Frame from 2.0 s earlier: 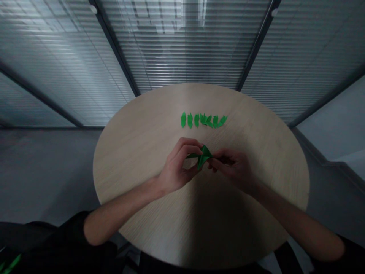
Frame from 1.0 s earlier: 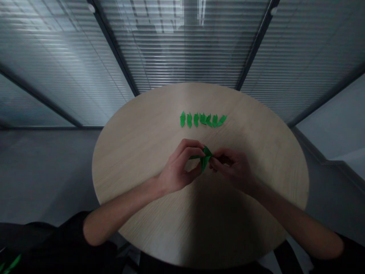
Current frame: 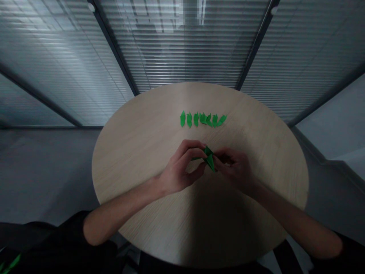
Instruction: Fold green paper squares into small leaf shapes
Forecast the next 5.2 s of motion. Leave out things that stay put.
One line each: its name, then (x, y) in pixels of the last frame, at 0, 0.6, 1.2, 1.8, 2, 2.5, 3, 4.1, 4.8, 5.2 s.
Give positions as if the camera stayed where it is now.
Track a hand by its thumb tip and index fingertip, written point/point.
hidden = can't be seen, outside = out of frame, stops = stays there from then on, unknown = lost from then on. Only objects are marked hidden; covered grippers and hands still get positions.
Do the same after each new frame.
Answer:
green folded origami paper: (209, 158) (211, 157) (206, 149) (203, 148) (204, 150) (207, 155) (207, 157) stops
left hand: (203, 164)/(208, 158) (206, 166)/(209, 158) (202, 159)/(202, 153) (196, 152)/(196, 150) (196, 153)/(198, 150) (201, 156)/(199, 152) (201, 159)/(200, 155) (205, 164)/(204, 158) (203, 159)/(197, 154) (202, 157)/(198, 155)
right hand: (208, 158)/(209, 162) (209, 157)/(209, 161) (208, 156)/(206, 155) (215, 154)/(204, 160) (210, 156)/(210, 153) (214, 156)/(210, 147) (211, 167)/(206, 155) (212, 158)/(210, 153) (210, 158)/(211, 154) (212, 162)/(210, 155)

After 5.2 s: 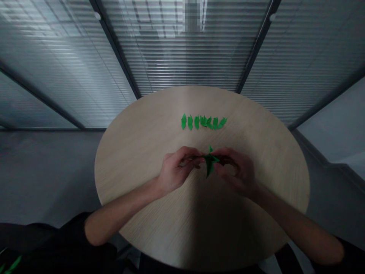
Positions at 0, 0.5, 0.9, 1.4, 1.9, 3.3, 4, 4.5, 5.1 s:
right hand: (213, 164)/(211, 158) (216, 163)/(216, 151) (214, 165)/(213, 154) (212, 163)/(213, 161) (212, 161)/(214, 159) (211, 162)/(211, 161) (210, 162)/(210, 163) stops

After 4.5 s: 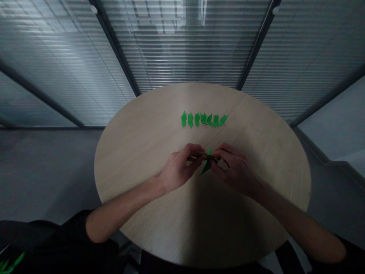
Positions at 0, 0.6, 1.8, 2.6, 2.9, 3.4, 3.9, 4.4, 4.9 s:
green folded origami paper: (208, 160) (209, 159) (206, 158) (210, 157) (210, 156) (210, 151) (208, 156) stops
right hand: (210, 160)/(209, 161) (211, 161)/(211, 162) (211, 160)/(210, 161) (215, 155)/(208, 155) (217, 155)/(208, 153) (211, 161)/(211, 150) (212, 158)/(210, 155) (213, 154)/(211, 151) (212, 157)/(213, 153)

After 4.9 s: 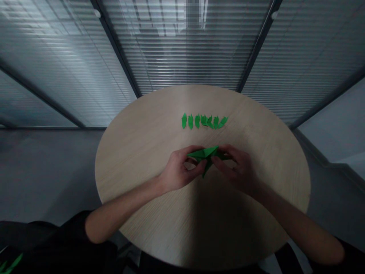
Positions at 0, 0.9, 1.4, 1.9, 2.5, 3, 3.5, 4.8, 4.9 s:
left hand: (206, 162)/(206, 152) (198, 165)/(206, 151) (199, 159)/(206, 142) (210, 159)/(202, 151) (207, 159)/(199, 151) (202, 151)/(199, 146) (200, 148)/(191, 144) (204, 159)/(205, 157) (204, 159)/(205, 157)
right hand: (212, 158)/(213, 154) (216, 158)/(219, 143) (217, 151)/(221, 136) (210, 156)/(213, 138) (205, 160)/(212, 154) (221, 144)/(215, 147) (213, 157)/(214, 154) (213, 159)/(212, 160) (212, 159)/(210, 161)

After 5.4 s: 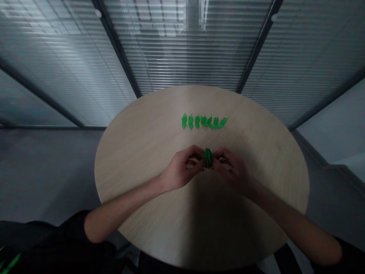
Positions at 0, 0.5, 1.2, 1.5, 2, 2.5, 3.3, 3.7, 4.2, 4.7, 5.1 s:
green folded origami paper: (208, 158) (208, 155) (207, 158) (205, 160) (204, 162) (204, 161) (204, 158) (205, 158) (202, 161) (203, 159) (206, 151)
left hand: (208, 163)/(206, 160) (212, 167)/(210, 160) (210, 156)/(205, 161) (208, 156)/(202, 163) (206, 154)/(199, 162) (211, 160)/(207, 172) (209, 157)/(205, 172) (207, 155)/(201, 171) (205, 150)/(198, 165) (205, 152)/(199, 163) (205, 159)/(201, 151)
right hand: (210, 160)/(210, 162) (210, 158)/(213, 161) (207, 160)/(211, 168) (205, 163)/(210, 175) (199, 171)/(199, 179) (201, 168)/(204, 180) (204, 164)/(205, 179) (201, 168)/(204, 179) (202, 164)/(203, 177) (204, 160)/(206, 173) (207, 155)/(208, 167)

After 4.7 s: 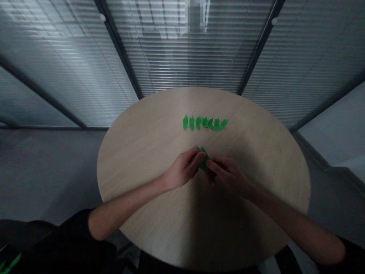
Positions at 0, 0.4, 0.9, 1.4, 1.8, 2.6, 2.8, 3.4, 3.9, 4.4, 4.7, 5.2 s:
green folded origami paper: (204, 160) (207, 152) (208, 152) (210, 154) (210, 158) (207, 156) (208, 156) (208, 155) (208, 153) (208, 156) stops
left hand: (206, 153)/(200, 164) (206, 159)/(202, 152) (208, 161)/(204, 157) (205, 160)/(206, 159) (209, 163)/(206, 163) (208, 158)/(200, 153) (208, 158)/(201, 153) (206, 162)/(204, 159) (204, 159)/(203, 151) (203, 159)/(200, 157) (204, 167)/(206, 162) (208, 161)/(201, 159)
right hand: (205, 161)/(206, 174) (208, 156)/(209, 168) (209, 155)/(208, 167) (213, 153)/(210, 166) (210, 153)/(209, 166) (208, 158)/(207, 162) (209, 157)/(209, 163) (208, 157)/(212, 158) (209, 159)/(205, 160) (212, 154)/(208, 164) (214, 150)/(209, 160) (212, 152)/(210, 161)

